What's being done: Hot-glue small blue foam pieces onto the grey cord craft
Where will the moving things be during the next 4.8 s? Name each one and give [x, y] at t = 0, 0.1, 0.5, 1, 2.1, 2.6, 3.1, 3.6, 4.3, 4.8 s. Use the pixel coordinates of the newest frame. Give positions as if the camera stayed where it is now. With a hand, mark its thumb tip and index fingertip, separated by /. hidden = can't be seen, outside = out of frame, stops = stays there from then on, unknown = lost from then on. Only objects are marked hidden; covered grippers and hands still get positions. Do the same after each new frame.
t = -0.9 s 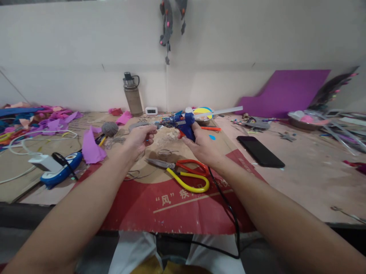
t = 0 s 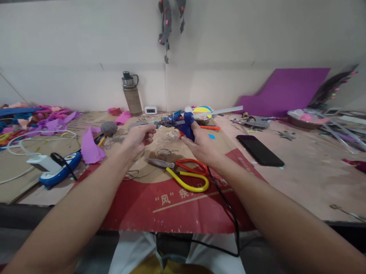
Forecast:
small blue and grey foam piece: [157, 124] [157, 124] [156, 123] [156, 123] [156, 124] [156, 123] [156, 123] [155, 123] [172, 133] [177, 133]
left hand: [157, 127]/[154, 128] [157, 127]/[154, 128] [156, 127]/[153, 128] [156, 127]/[153, 128] [156, 127]/[153, 128] [156, 126]/[153, 128] [156, 126]/[153, 128] [154, 125]/[151, 127] [170, 134]/[167, 136] [174, 133]/[173, 135]
right hand: [182, 136]/[181, 123] [182, 136]/[180, 125] [182, 136]/[181, 124] [183, 136]/[180, 124] [183, 136]/[180, 124] [183, 136]/[181, 124] [183, 136]/[180, 122] [186, 134]/[185, 128] [179, 136]/[175, 131] [183, 134]/[179, 138]

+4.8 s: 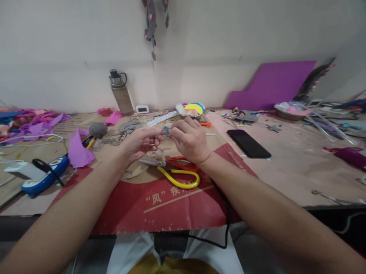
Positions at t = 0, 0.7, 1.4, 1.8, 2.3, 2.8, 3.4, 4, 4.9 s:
yellow and red handled scissors: [169, 168] [169, 168] [169, 168] [166, 169] [159, 142] [165, 137] [167, 136] [166, 135] [170, 132]
small blue and grey foam piece: [166, 132] [163, 135] [146, 123] [133, 117] [129, 115] [138, 119] [139, 120] [140, 120] [137, 118]
left hand: [163, 132]/[162, 134] [161, 131]/[159, 135] [146, 124]/[143, 127] [132, 118]/[130, 122] [129, 117]/[126, 120] [137, 119]/[136, 121] [138, 120]/[137, 120] [139, 120]/[138, 120] [135, 120]/[133, 120]
right hand: [172, 132]/[169, 137] [170, 135]/[167, 138] [171, 149]/[170, 148] [178, 175]/[170, 164] [172, 152]/[155, 134] [171, 143]/[165, 129] [171, 142]/[165, 127] [171, 142]/[166, 128] [173, 140]/[168, 127]

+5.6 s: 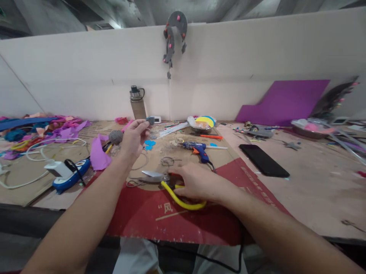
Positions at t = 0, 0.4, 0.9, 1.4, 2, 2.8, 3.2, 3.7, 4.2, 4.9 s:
small blue and grey foam piece: [151, 121] [163, 130] [179, 142] [182, 142] [182, 143] [181, 146] [172, 140] [169, 149] hidden hidden
thin grey cord: [167, 161] [167, 161] [167, 161] [167, 161] [167, 161] [167, 161] [167, 161] [172, 159] [180, 146] [176, 145]
left hand: [149, 123]/[148, 124] [170, 147]/[172, 141] [178, 143]/[175, 145] [181, 144]/[179, 146] [181, 143]/[179, 146] [182, 145]/[178, 146] [173, 140]/[169, 140] [169, 149]/[168, 147] [181, 145]/[180, 149] [180, 146]/[176, 150]
right hand: [175, 187]/[170, 178] [184, 136]/[181, 147] [184, 139]/[184, 145] [183, 142]/[187, 147] [184, 143]/[184, 147] [182, 143]/[184, 148] [183, 158]/[180, 158] [183, 152]/[180, 154] [184, 146]/[181, 143] [193, 137]/[192, 142]

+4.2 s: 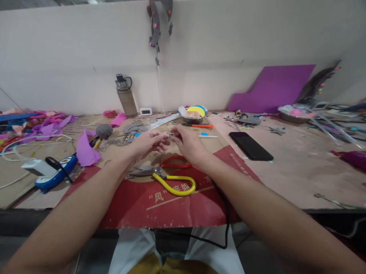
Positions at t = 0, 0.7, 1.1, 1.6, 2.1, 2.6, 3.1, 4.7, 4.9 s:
blue hot glue gun: [190, 137] [190, 137] [188, 128] [186, 117] [177, 121] [177, 121] hidden [180, 139] [180, 139]
thin grey cord: [168, 137] [164, 137] [149, 137] [148, 139] [148, 139] [149, 139] [149, 139] [155, 140] [159, 138]
left hand: [169, 136]/[168, 140] [169, 137]/[165, 141] [151, 124]/[149, 130] [150, 126]/[149, 131] [151, 127]/[150, 131] [152, 126]/[151, 131] [152, 126]/[151, 132] [160, 127]/[157, 134] [164, 129]/[161, 135]
right hand: [172, 137]/[170, 134] [181, 127]/[181, 132] unknown

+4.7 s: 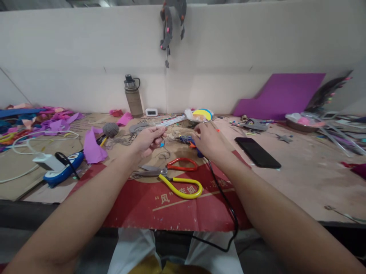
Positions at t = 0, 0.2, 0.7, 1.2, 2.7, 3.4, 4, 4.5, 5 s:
yellow and red handled scissors: [170, 175] [170, 175] [170, 175] [170, 175] [163, 162] [175, 143] stops
thin grey cord: [164, 140] [168, 139] [176, 137] [180, 138] [134, 138] [157, 138] stops
left hand: [169, 127]/[165, 134] [173, 130]/[170, 136] [178, 136]/[174, 144] [183, 140]/[179, 146] [132, 108]/[129, 112] [156, 121]/[157, 126] stops

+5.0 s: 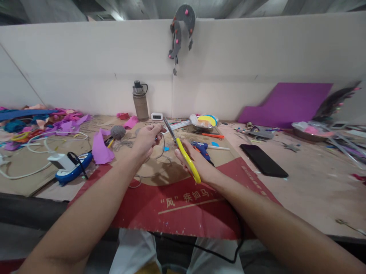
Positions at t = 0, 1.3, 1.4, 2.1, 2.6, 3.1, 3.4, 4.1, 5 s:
yellow and red handled scissors: [181, 148] [178, 169] [179, 173] [182, 177] [182, 177] [182, 177] [182, 177] [179, 177] [196, 146]
thin grey cord: [164, 142] [146, 146] [146, 146] [180, 146] [186, 142] [174, 147] [170, 151] [166, 150] [168, 145]
left hand: [165, 126]/[164, 131] [140, 111]/[138, 115] [144, 112]/[142, 116] [187, 136]/[184, 144] [188, 138]/[183, 147] [177, 131]/[174, 136] [174, 129]/[170, 135] [170, 124]/[166, 131] [164, 126]/[161, 128]
right hand: [174, 153]/[173, 147] [184, 174]/[174, 170] [187, 177]/[175, 172] [187, 140]/[186, 140] [189, 141]/[189, 142] [194, 134]/[195, 143] [182, 145]/[183, 142] [189, 179]/[177, 171] [201, 154]/[190, 139]

